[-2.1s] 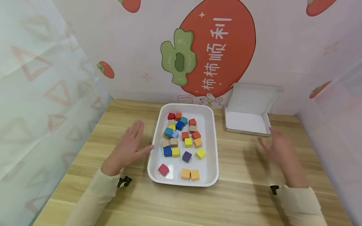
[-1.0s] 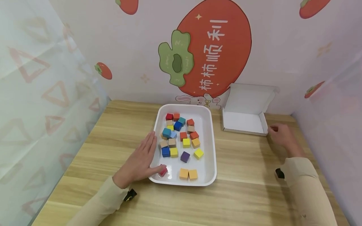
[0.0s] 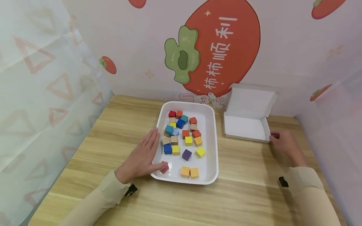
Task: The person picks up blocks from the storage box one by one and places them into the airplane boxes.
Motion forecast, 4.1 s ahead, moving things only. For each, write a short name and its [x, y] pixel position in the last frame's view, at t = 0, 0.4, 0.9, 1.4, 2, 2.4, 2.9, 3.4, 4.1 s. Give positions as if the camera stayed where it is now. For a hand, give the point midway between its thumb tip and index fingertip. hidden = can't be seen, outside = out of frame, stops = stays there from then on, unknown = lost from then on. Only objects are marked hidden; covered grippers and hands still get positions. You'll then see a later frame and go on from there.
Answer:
white cardboard mailer box: [247, 117] [246, 122] [243, 127] stops
yellow wooden cube: [200, 152] [200, 152] [200, 152] [200, 152] [200, 152] [200, 152] [200, 152] [207, 139] [225, 128]
right hand: [272, 136] [271, 143] [269, 150] [266, 147] [221, 143] [201, 154] [199, 154] [207, 143] [226, 130]

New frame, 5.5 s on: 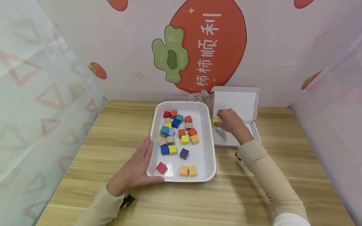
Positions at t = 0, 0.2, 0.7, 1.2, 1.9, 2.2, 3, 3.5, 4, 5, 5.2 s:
orange wooden cube: [195, 139] [195, 139] [195, 139] [195, 139] [194, 140] [197, 132] [220, 125] [217, 128] stops
right hand: [216, 122] [213, 123] [199, 134] [193, 140] [193, 141] [198, 135] [222, 128] [219, 131] [218, 130] [201, 139] [196, 149]

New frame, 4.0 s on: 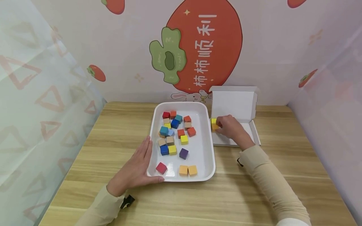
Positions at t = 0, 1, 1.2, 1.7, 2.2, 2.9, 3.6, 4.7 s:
orange wooden cube: [192, 170] [192, 170] [192, 170] [192, 170] [193, 170] [207, 142] [221, 135] [215, 132]
right hand: [217, 129] [199, 139] [195, 149] [193, 170] [193, 174] [209, 146] [224, 137] [218, 135]

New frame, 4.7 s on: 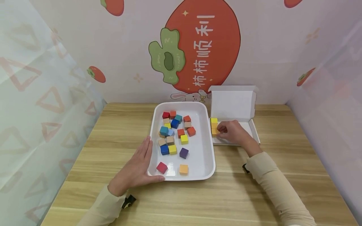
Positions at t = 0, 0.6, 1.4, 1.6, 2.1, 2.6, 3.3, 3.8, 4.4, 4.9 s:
purple wooden cube: [184, 153] [184, 153] [184, 153] [183, 152] [189, 145] [210, 132] [219, 135] [216, 137] stops
right hand: [218, 134] [206, 132] [183, 154] [182, 155] [188, 149] [211, 136] [220, 137] [217, 139] [217, 138] [215, 133]

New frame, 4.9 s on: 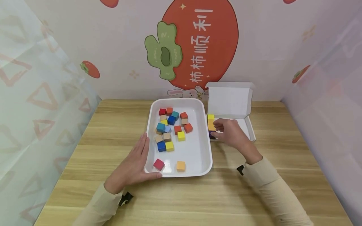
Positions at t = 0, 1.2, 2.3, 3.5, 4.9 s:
orange wooden cube: [181, 166] [181, 166] [221, 126] [218, 118] [217, 117]
right hand: [213, 130] [182, 171] [224, 129] [221, 119] [190, 126]

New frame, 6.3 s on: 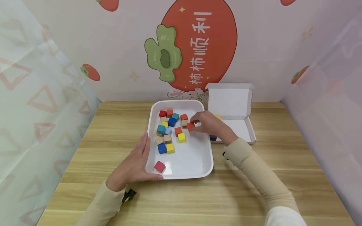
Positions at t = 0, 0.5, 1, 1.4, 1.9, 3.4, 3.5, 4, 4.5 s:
red-orange wooden cube: [191, 127] [214, 117] [220, 123] [218, 125] stops
yellow wooden cube: [182, 137] [182, 137] [182, 137] [182, 137] [182, 137] [181, 137] [181, 138] [184, 134] [204, 125]
right hand: [190, 127] [215, 119] [221, 124] [218, 125] [218, 126] [182, 138] [181, 138] [185, 135] [207, 126]

